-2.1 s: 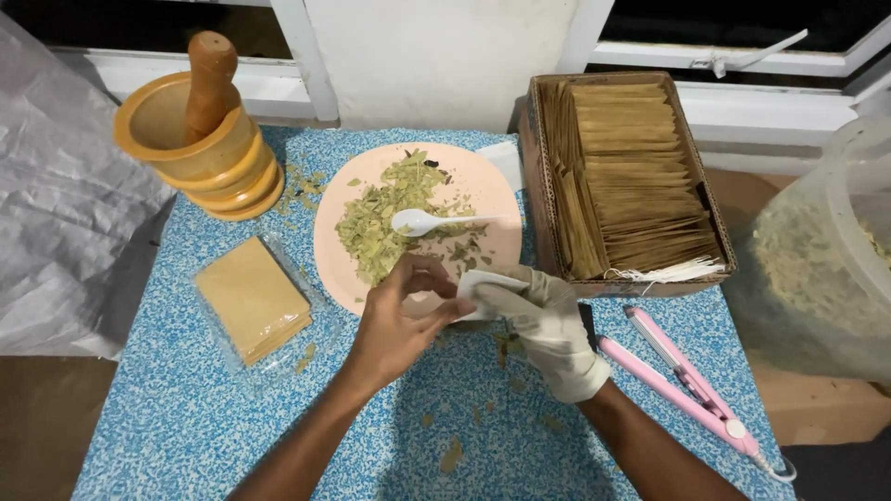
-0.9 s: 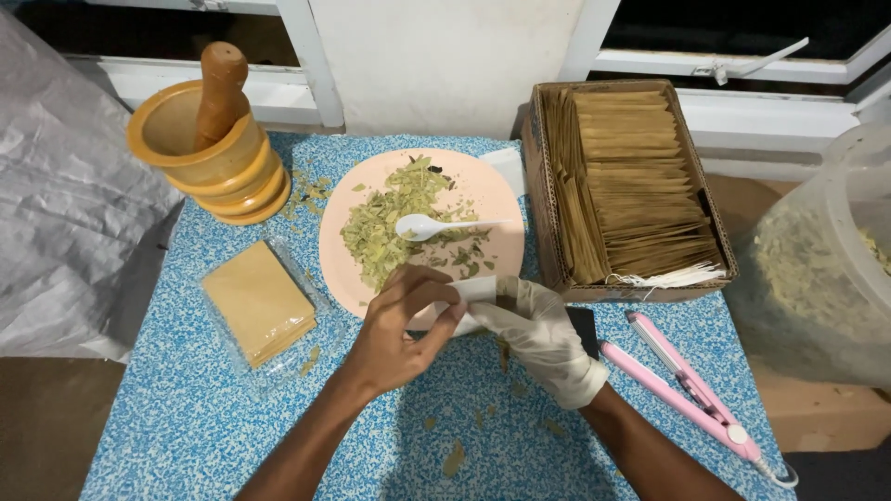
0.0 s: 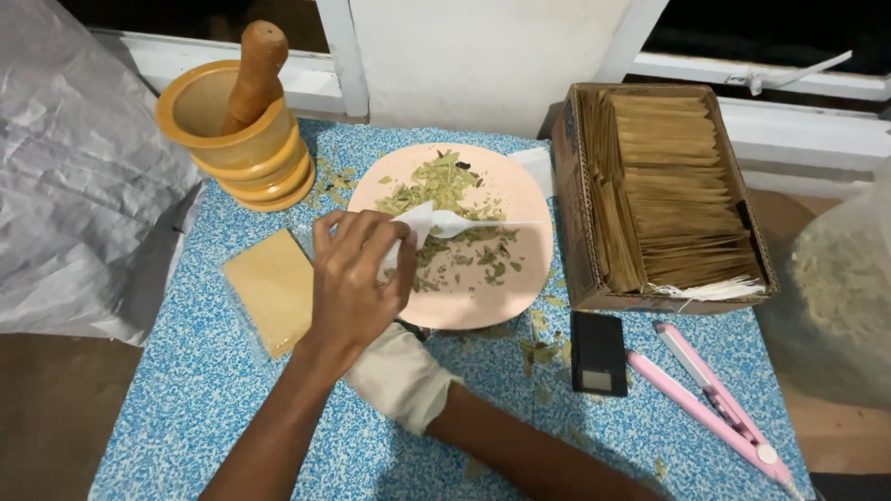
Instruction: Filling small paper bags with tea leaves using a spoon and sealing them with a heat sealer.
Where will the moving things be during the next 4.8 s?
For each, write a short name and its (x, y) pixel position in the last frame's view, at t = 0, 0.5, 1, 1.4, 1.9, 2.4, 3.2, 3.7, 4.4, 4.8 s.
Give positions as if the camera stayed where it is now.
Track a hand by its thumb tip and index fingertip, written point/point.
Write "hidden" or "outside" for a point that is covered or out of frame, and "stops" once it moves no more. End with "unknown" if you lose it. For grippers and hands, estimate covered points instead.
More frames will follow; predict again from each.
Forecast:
white tea bag: (408, 230) (409, 235) (409, 234) (407, 232) (405, 232) (416, 241) (482, 294) (493, 297) (502, 304) (518, 320)
brown paper pouch: hidden hidden hidden hidden hidden (434, 368) (510, 350) (503, 353) (505, 348) (522, 361)
left hand: (409, 239)/(410, 241) (410, 239)/(411, 243) (409, 238)/(411, 244) (405, 235)/(404, 242) (402, 233)/(401, 240) (415, 249)/(410, 247) (488, 312)/(480, 304) (491, 311)/(491, 304) (499, 324)/(497, 317) (515, 345)/(511, 339)
right hand: (350, 366)/(333, 336) (338, 351)/(318, 322) (356, 343)/(333, 315) (367, 343)/(341, 316) (398, 345)/(366, 320) (478, 340)/(431, 327) (521, 312)/(513, 304) (522, 318)/(518, 309) (535, 320)/(519, 310) (534, 332)/(533, 346)

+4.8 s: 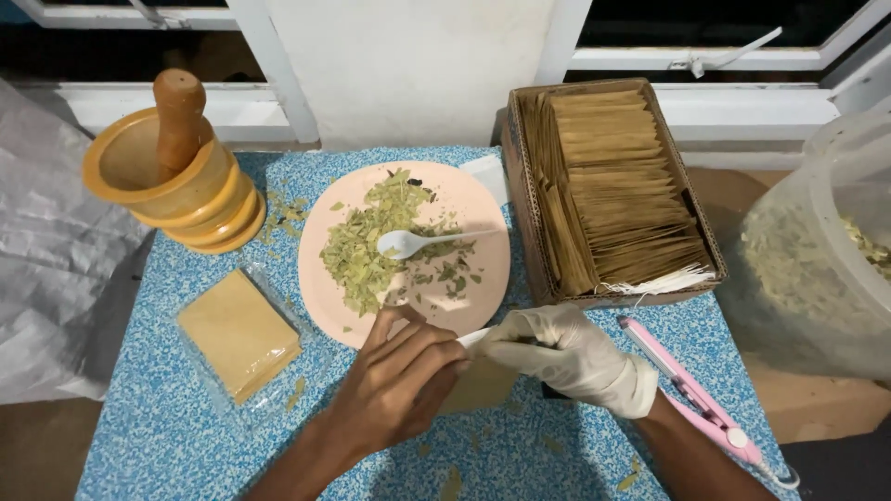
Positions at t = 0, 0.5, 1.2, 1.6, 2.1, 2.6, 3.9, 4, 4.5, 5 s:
white tea bag: (469, 338) (459, 328) (461, 329) (476, 342) (461, 335) (448, 331) (384, 292) (397, 297) (403, 318) (407, 335)
brown paper pouch: (477, 380) (467, 366) (461, 353) (480, 366) (462, 356) (468, 360) (463, 274) (445, 254) (419, 272) (437, 263)
left hand: (468, 364)/(464, 358) (456, 351)/(456, 340) (457, 352)/(454, 341) (475, 372)/(473, 368) (466, 370)/(463, 356) (445, 349)/(445, 349) (388, 285)/(391, 294) (409, 295)/(403, 301) (445, 311)/(418, 308) (430, 311)/(425, 311)
right hand: (487, 348)/(489, 362) (486, 347)/(474, 342) (485, 363)/(473, 334) (495, 363)/(484, 363) (475, 362)/(473, 365) (464, 341)/(465, 334) (482, 300)/(507, 318) (452, 290)/(486, 305) (447, 300)/(471, 339) (428, 310)/(463, 310)

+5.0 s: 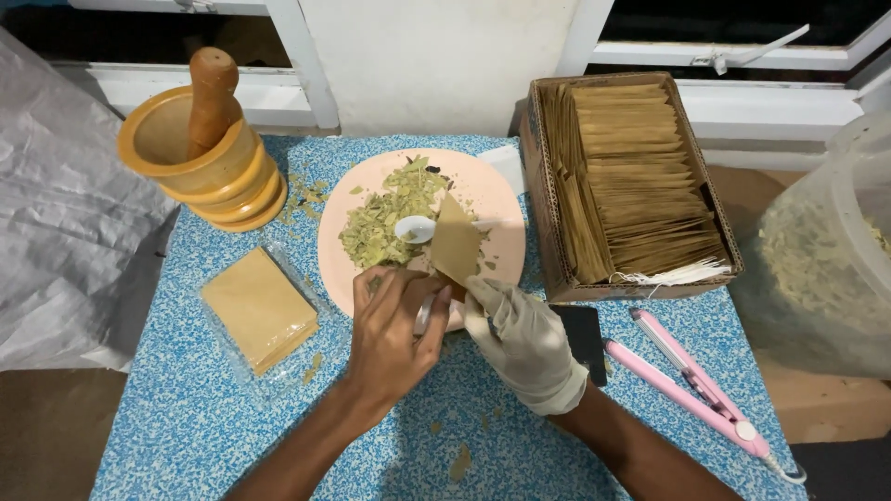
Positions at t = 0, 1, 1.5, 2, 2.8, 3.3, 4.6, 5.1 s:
white tea bag: (423, 315) (375, 219) (362, 277) (360, 281) (362, 287) hidden (413, 290) (404, 284)
brown paper pouch: (455, 245) (465, 255) (446, 267) (444, 262) (446, 260) (461, 267) (473, 261) (481, 260)
left hand: (446, 292)/(442, 292) (403, 252)/(384, 241) (382, 252)/(390, 263) (385, 252)/(391, 264) (384, 255)/(394, 266) (394, 261)/(404, 266) (408, 269)/(416, 273) (423, 277)/(421, 278)
right hand: (445, 290)/(479, 291) (526, 266)/(515, 249) (502, 277)/(501, 260) (494, 272)/(501, 253) (509, 282)/(513, 255) (516, 271)/(517, 247) (507, 264)/(502, 245) (512, 262)/(510, 240)

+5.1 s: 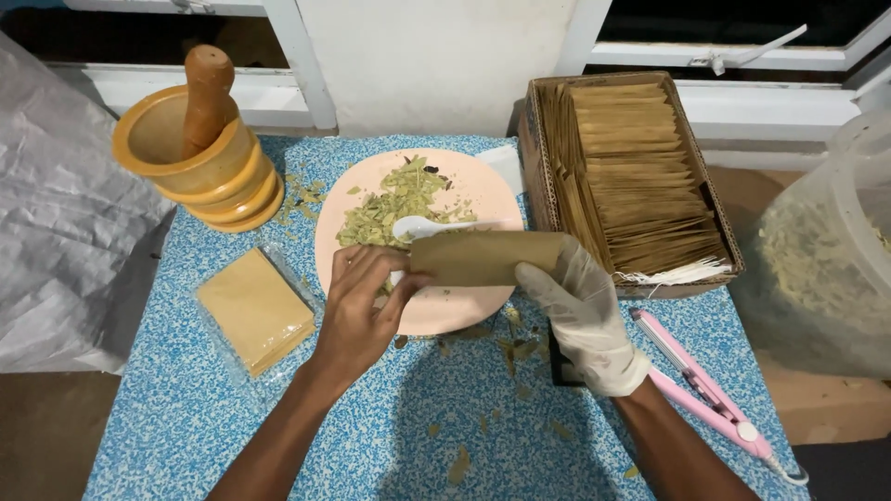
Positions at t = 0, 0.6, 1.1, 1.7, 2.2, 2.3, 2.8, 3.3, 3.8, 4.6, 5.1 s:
white tea bag: (405, 283) (419, 291) (421, 242) (423, 244) (420, 241) (416, 238) (440, 237) (456, 246) (453, 249) (512, 259) (513, 262)
brown paper pouch: (483, 259) (482, 257) (473, 271) (472, 275) (468, 277) (465, 275) (446, 303) (436, 308) (433, 304) (438, 312) (430, 299)
left hand: (424, 276)/(423, 277) (417, 270)/(421, 273) (397, 260)/(411, 259) (395, 261)/(412, 261) (395, 257)/(407, 257) (393, 254)/(405, 251) (442, 297)/(430, 254) (479, 367)/(457, 257) (472, 338)/(454, 260) (481, 346)/(464, 276) (476, 329)/(439, 255)
right hand: (514, 261)/(512, 238) (517, 255)/(518, 231) (511, 261)/(503, 238) (514, 268)/(501, 248) (510, 271)/(491, 254) (513, 271)/(494, 257) (488, 269)/(466, 259) (477, 282)/(453, 277) (505, 295)/(477, 294) (507, 271)/(517, 235) (506, 271)/(533, 234)

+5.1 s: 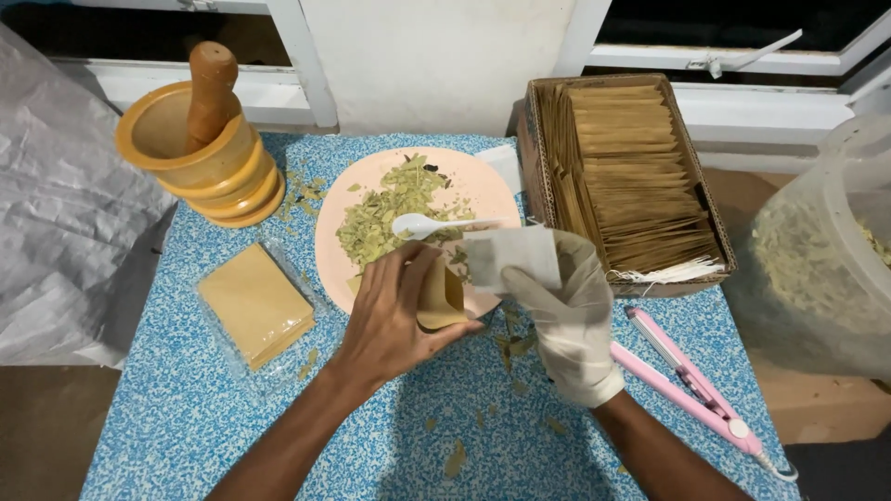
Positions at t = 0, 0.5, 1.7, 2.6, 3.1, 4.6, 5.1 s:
white tea bag: (512, 259) (489, 284) (482, 280) (473, 293) (478, 323) hidden hidden
brown paper pouch: (430, 295) (426, 295) (430, 298) (432, 307) (445, 331) (448, 330) (446, 321)
left hand: (475, 325)/(439, 252) (477, 323)/(428, 244) (474, 331)/(435, 244) (478, 346)/(446, 257) (487, 388)/(471, 289) (491, 386)/(475, 299) (485, 374)/(470, 282)
right hand: (505, 268)/(531, 231) (472, 287)/(500, 245) (471, 315)/(452, 276) (513, 279)/(511, 243) (510, 284)/(502, 255) (479, 295)/(464, 292) (488, 316)/(494, 303)

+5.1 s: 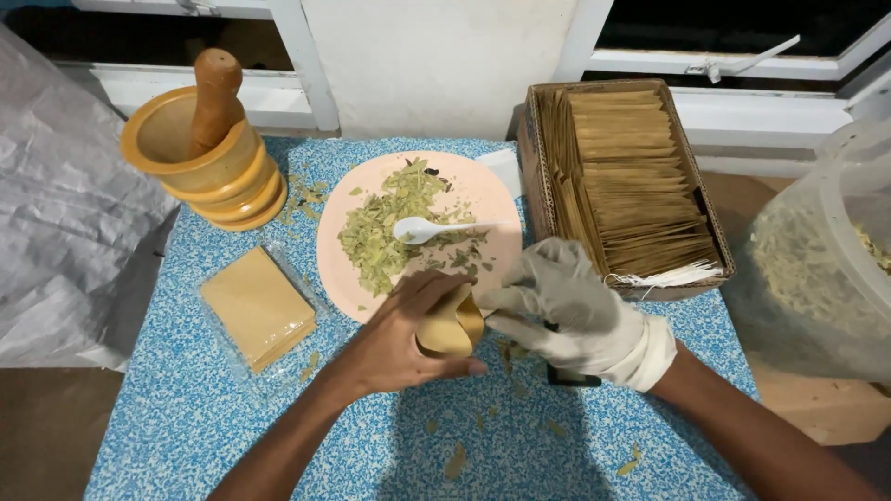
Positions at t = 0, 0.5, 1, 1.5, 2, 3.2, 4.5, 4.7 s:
brown paper pouch: (444, 324) (444, 328) (445, 334) (442, 332) (443, 331) (433, 300) (462, 326) (464, 326)
left hand: (483, 376)/(468, 285) (483, 381)/(470, 288) (478, 377)/(470, 289) (477, 377)/(468, 284) (481, 379)/(470, 282) (482, 358)/(440, 250) (454, 299)/(430, 320) (450, 297)/(437, 316)
right hand: (485, 319)/(492, 305) (471, 358)/(455, 312) (474, 375)/(465, 324) (477, 385)/(464, 331) (475, 375)/(465, 325) (454, 314)/(433, 299) (470, 303)/(465, 292) (491, 300)/(468, 291)

